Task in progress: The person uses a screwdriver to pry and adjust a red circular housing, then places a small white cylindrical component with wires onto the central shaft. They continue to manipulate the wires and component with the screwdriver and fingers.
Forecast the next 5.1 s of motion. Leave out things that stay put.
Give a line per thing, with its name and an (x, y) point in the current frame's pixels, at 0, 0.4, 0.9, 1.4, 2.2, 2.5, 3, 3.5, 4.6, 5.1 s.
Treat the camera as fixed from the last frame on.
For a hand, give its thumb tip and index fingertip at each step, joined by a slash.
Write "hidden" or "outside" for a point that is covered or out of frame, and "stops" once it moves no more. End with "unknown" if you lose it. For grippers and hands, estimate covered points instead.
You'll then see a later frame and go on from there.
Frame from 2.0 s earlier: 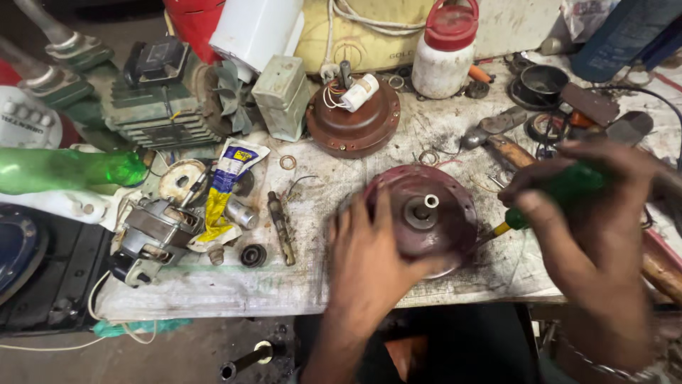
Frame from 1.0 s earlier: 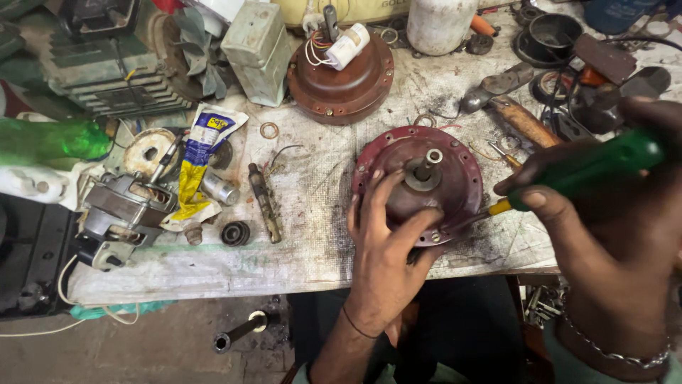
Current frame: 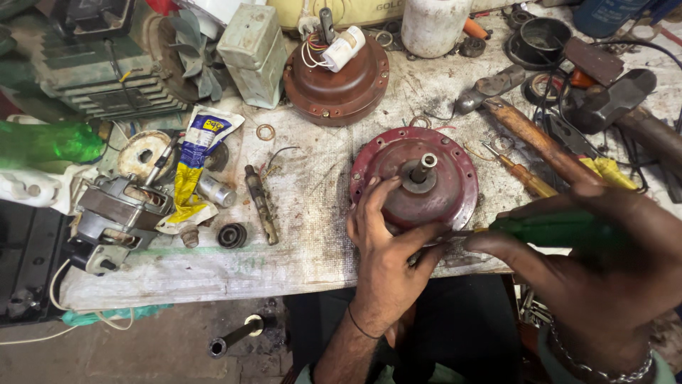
dark red circular fan motor housing with hollow shaft: (415, 187) (414, 187) (413, 188) (416, 191) (404, 191) (406, 192) (403, 189) (408, 209) (420, 192) (418, 188)
green-handled screwdriver: (511, 229) (501, 234) (487, 237) (499, 246) (477, 233) (471, 235) (472, 241) (561, 235) (532, 223) (497, 233)
left hand: (445, 255)/(441, 235) (446, 254)/(440, 234) (439, 254)/(438, 236) (442, 239)/(405, 186) (430, 189)/(382, 142) (433, 188)/(383, 144) (432, 196)/(383, 146) (418, 271)/(364, 166) (461, 255)/(444, 238) (453, 250)/(443, 237)
right hand: (487, 237)/(586, 181) (480, 247)/(555, 190) (460, 262)/(536, 201) (571, 258)/(533, 235) (600, 241)/(574, 268) (590, 246)/(578, 268) (591, 267)/(568, 292) (664, 249)/(615, 237) (531, 229)/(617, 147) (483, 255)/(553, 177)

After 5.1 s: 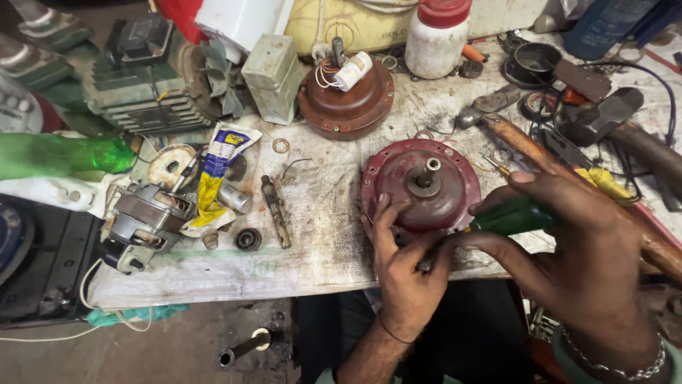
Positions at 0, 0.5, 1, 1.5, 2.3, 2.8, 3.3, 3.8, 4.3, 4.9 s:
green-handled screwdriver: (486, 222) (476, 222) (466, 216) (453, 210) (439, 205) (517, 229) (548, 239) (541, 179) (490, 198) (490, 198)
left hand: (453, 248)/(444, 235) (448, 252)/(425, 219) (456, 176)/(414, 142) (444, 180)/(400, 141) (445, 182)/(401, 147) (443, 182)/(399, 136) (426, 181)/(420, 162) (438, 196)/(399, 144) (439, 271)/(370, 162) (443, 267)/(387, 174)
right hand: (476, 244)/(527, 173) (499, 238)/(508, 176) (533, 251)/(532, 266) (533, 237)/(541, 260) (496, 182)/(503, 242) (638, 202)/(570, 235) (633, 225)/(617, 221) (589, 213)/(600, 204) (530, 210)/(547, 203) (546, 200)/(574, 184)

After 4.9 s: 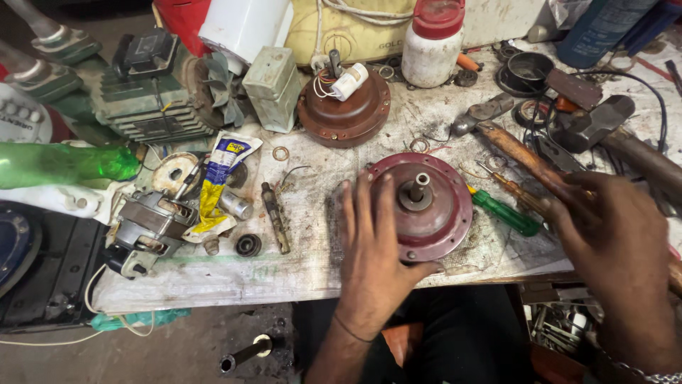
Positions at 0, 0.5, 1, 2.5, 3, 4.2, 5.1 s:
ball-peen hammer with wooden handle: (542, 174) (541, 175) (537, 147) (583, 166) (562, 159) stops
left hand: (442, 270)/(385, 179) (448, 266)/(377, 175) (454, 269)/(373, 168) (475, 249)/(386, 171) (423, 194)/(419, 169) (446, 192)/(424, 179) (432, 189)/(424, 174)
right hand: (544, 203)/(571, 187) (548, 203)/(569, 175) (552, 180)/(567, 163) (598, 197)/(589, 153) (572, 185)/(565, 151) (536, 237)/(556, 161) (515, 228)/(522, 203)

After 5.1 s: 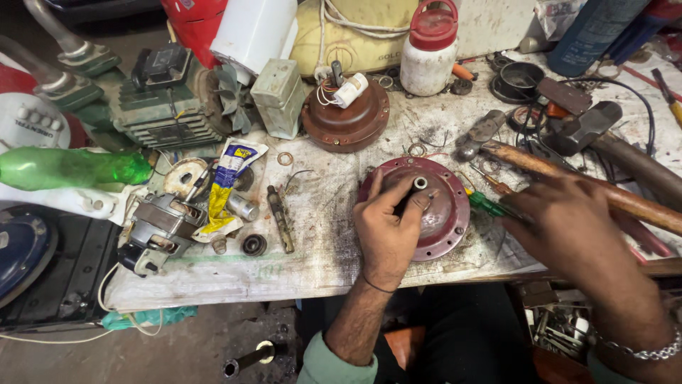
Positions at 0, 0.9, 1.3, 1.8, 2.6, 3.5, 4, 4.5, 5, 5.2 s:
green-handled screwdriver: (481, 202) (521, 174) (576, 192) (537, 203) (502, 196) (457, 202) (555, 223) (521, 231) (515, 231) (504, 228)
left hand: (426, 191)/(419, 177) (412, 252)/(374, 177) (419, 268)/(401, 196) (459, 235)/(464, 192) (453, 238)/(462, 197) (439, 196)/(386, 152) (409, 270)/(396, 195) (468, 256)/(457, 238) stops
right hand: (506, 229)/(512, 205) (545, 181)/(562, 167) (620, 183)/(600, 168) (593, 201)/(609, 148) (553, 182)/(531, 154) (433, 203)/(444, 210) (661, 210)/(635, 227) (641, 199)/(577, 228) (614, 205)/(566, 242) (597, 187)/(539, 231)

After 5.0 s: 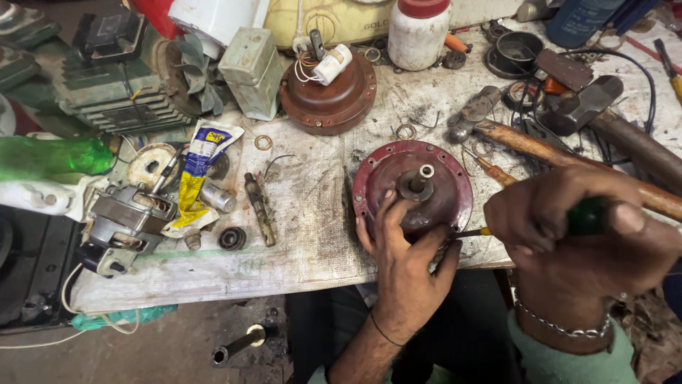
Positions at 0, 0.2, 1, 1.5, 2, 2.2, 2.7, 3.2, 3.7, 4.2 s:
green-handled screwdriver: (511, 228) (499, 223) (483, 217) (542, 198) (547, 212) (533, 228) (509, 231) (477, 232) (486, 226) (494, 221)
left hand: (459, 250)/(448, 234) (455, 249)/(448, 234) (434, 190)/(389, 147) (418, 271)/(359, 183) (462, 250)/(420, 191) (470, 243)/(434, 212) (452, 251)/(438, 234) (435, 253)/(437, 231) (434, 223)/(403, 176) (442, 181)/(401, 143)
right hand: (626, 203)/(568, 240) (606, 181)/(538, 227) (580, 226)/(535, 263) (560, 169)/(620, 140) (555, 219)/(575, 197) (536, 219)/(569, 191) (509, 234)/(584, 177) (477, 257)/(509, 191) (559, 231)/(542, 243) (603, 179)/(556, 216)

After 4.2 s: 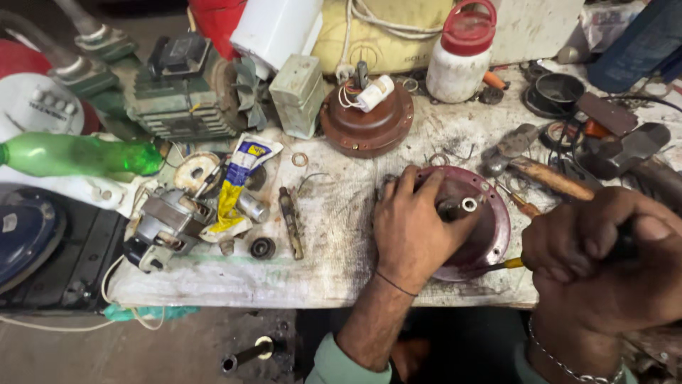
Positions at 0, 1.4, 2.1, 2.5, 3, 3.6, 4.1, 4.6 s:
green-handled screwdriver: (533, 260) (523, 272) (651, 243) (569, 238) (556, 237) (576, 266) stops
left hand: (477, 214)/(437, 172) (477, 212)/(434, 171) (459, 213)/(456, 192) (477, 213)/(462, 190) (466, 208)/(465, 185) (526, 167)/(507, 185) (525, 206)/(505, 166) (473, 284)/(408, 183)
right hand: (654, 229)/(599, 262) (637, 278)/(573, 308) (636, 243)/(666, 240) (549, 244)/(564, 234) (539, 250)/(556, 236) (483, 287)/(511, 238) outside (476, 226)/(479, 174)

